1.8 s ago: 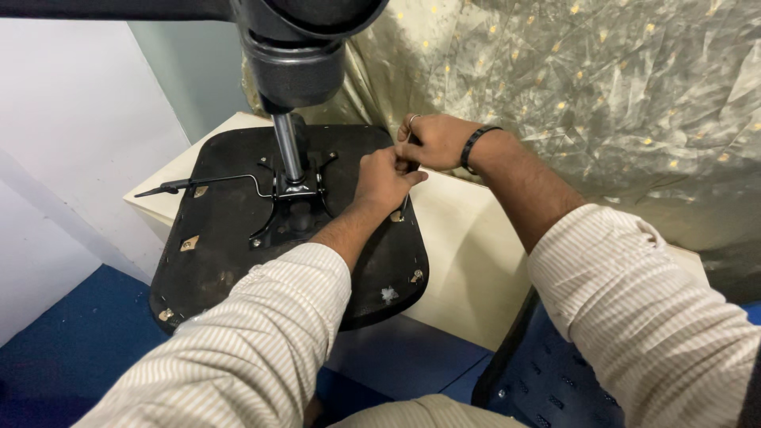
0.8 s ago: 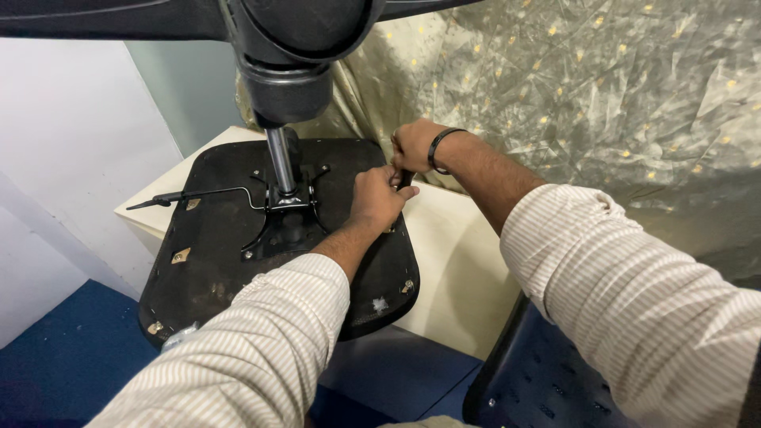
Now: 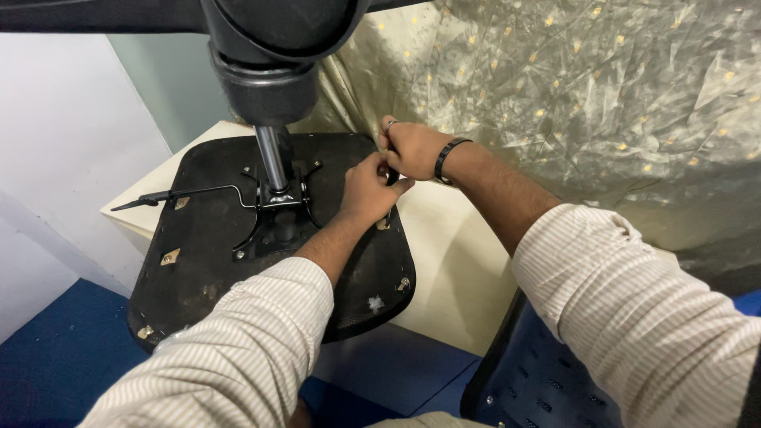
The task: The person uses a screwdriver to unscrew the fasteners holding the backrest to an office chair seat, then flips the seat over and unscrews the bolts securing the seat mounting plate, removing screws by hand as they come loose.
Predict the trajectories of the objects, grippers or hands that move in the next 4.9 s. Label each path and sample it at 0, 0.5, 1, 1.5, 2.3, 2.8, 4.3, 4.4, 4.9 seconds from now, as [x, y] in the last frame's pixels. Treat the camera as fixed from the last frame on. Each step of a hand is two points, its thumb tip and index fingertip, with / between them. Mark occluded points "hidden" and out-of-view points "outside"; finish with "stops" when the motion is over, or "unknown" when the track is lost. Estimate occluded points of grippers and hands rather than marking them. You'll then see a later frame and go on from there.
left hand: [410, 183]/[389, 169] [411, 178]/[378, 177] [403, 180]/[387, 171] [398, 175]/[395, 164] [401, 179]/[384, 164] [407, 167]/[383, 156] [390, 153]/[389, 153] [394, 155]/[394, 140] [411, 173]/[397, 132]
right hand: [387, 153]/[389, 144] [375, 161]/[397, 140] [379, 155]/[380, 142] [403, 154]/[388, 136] [391, 147]/[385, 128] [384, 143]/[389, 129] [382, 151]/[405, 147] [386, 152]/[395, 138] [392, 164]/[409, 145]

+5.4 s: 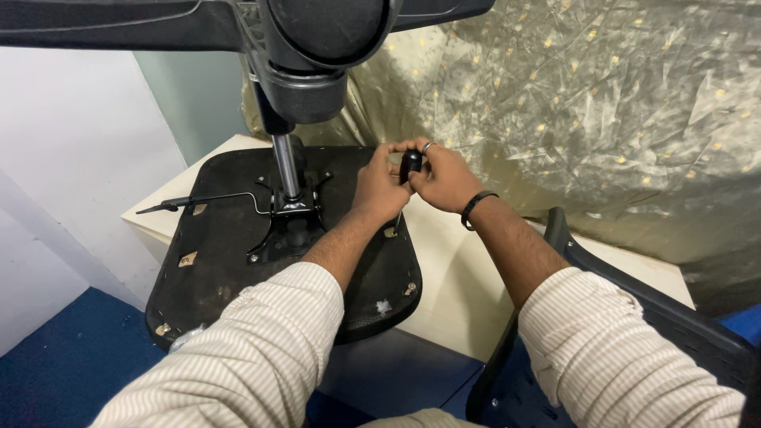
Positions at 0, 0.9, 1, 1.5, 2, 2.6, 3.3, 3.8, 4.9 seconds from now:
black-handled screwdriver: [405, 185] [402, 184] [403, 185] [409, 183] [405, 186] [413, 188] [363, 189] [359, 195] [353, 198]
left hand: [418, 180]/[403, 150] [413, 181]/[401, 171] [415, 181]/[404, 174] [422, 186]/[409, 168] [411, 188]/[403, 181] [407, 207]/[397, 193] [343, 260]/[341, 249] [344, 261]/[343, 250] [365, 200]/[352, 190]
right hand: [411, 173]/[411, 155] [404, 168]/[409, 145] [405, 166]/[406, 149] [409, 160]/[413, 147] [401, 173]/[402, 146] [405, 173]/[416, 153] [361, 184]/[366, 139] [358, 189]/[363, 146] [346, 182]/[354, 152]

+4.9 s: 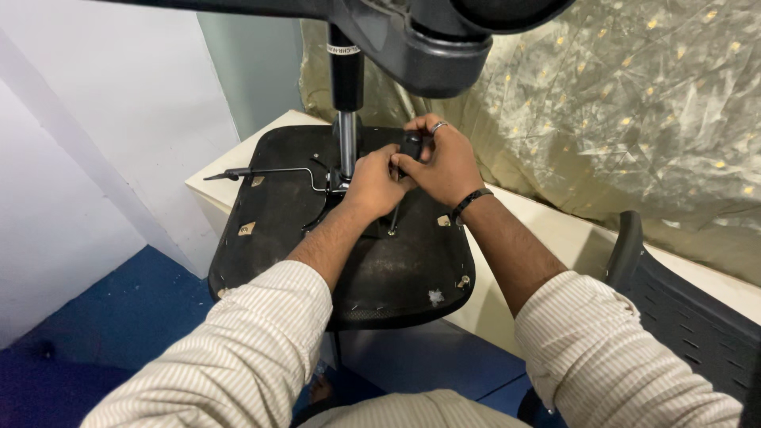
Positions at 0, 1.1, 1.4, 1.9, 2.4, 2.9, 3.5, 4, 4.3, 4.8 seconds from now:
black-handled screwdriver: [403, 178] [399, 182] [396, 182] [395, 180] [395, 180] [395, 177] [388, 178] [394, 181] [391, 177] [401, 176]
left hand: [414, 181]/[401, 169] [407, 184]/[395, 145] [413, 180]/[394, 133] [404, 179]/[390, 149] [401, 181]/[395, 157] [399, 177]/[394, 165] [398, 178]/[394, 159] [401, 174]/[404, 162] [400, 169]/[405, 152] [406, 177]/[413, 132]
right hand: [399, 160]/[411, 130] [394, 162]/[411, 137] [397, 159]/[406, 136] [394, 160]/[401, 138] [387, 157]/[396, 131] [387, 157]/[394, 131] [376, 152]/[395, 129] [392, 157]/[406, 134] [388, 149]/[404, 120] [404, 148]/[409, 127]

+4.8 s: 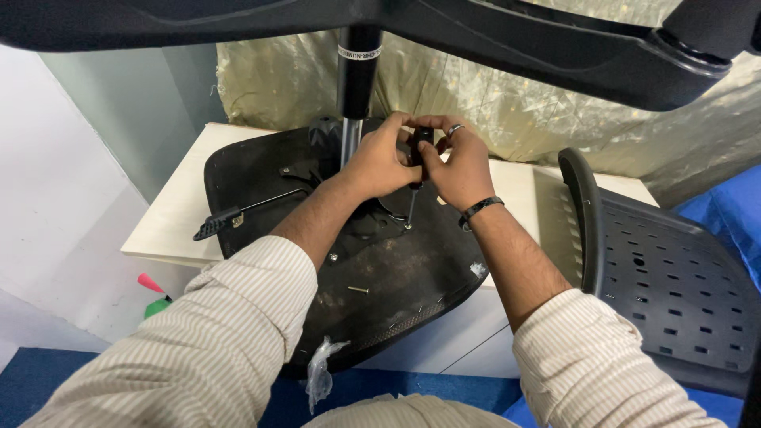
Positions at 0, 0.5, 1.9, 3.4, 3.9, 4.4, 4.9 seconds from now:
left hand: [419, 173]/[411, 126] [418, 162]/[411, 124] [418, 167]/[408, 124] [418, 163]/[411, 124] [427, 171]/[409, 132] [430, 168]/[420, 136] [430, 170]/[418, 143]
right hand: [422, 145]/[420, 123] [413, 151]/[424, 120] [409, 156]/[420, 130] [417, 153]/[430, 127] [421, 147]/[430, 130] [428, 152]/[428, 128] [416, 158]/[434, 140]

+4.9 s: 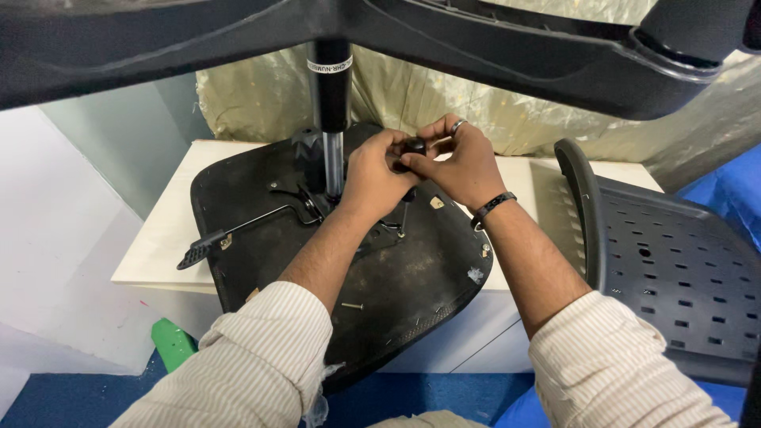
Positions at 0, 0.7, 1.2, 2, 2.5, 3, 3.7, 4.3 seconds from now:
left hand: [423, 171]/[409, 143] [419, 167]/[406, 140] [419, 169]/[405, 139] [419, 164]/[408, 116] [419, 169]/[402, 121] [417, 159]/[399, 122] [416, 161]/[406, 122] [416, 164]/[412, 138]
right hand: [408, 159]/[425, 139] [413, 154]/[415, 133] [416, 156]/[418, 133] [403, 146]/[418, 127] [409, 150]/[422, 130] [411, 143]/[405, 123] [412, 146]/[415, 125] [410, 142]/[417, 131]

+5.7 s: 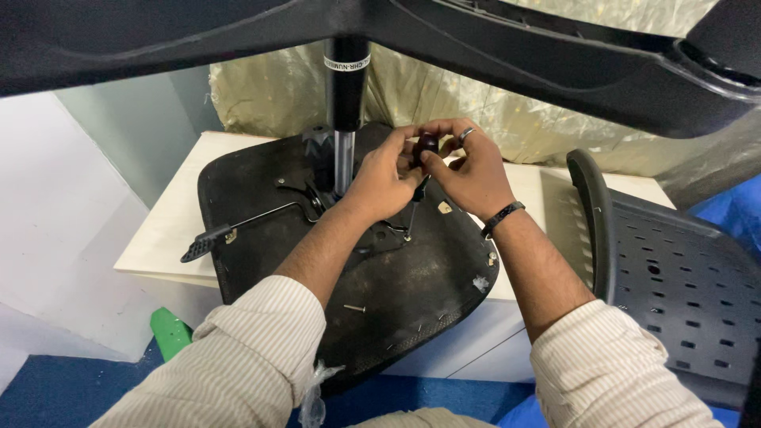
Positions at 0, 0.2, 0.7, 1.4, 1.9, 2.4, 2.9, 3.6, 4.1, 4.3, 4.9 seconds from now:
left hand: [425, 171]/[422, 125] [423, 175]/[419, 126] [425, 174]/[418, 122] [430, 178]/[419, 119] [423, 172]/[420, 120] [423, 177]/[411, 124] [422, 179]/[412, 121] [424, 181]/[415, 151] [422, 173]/[414, 141] stops

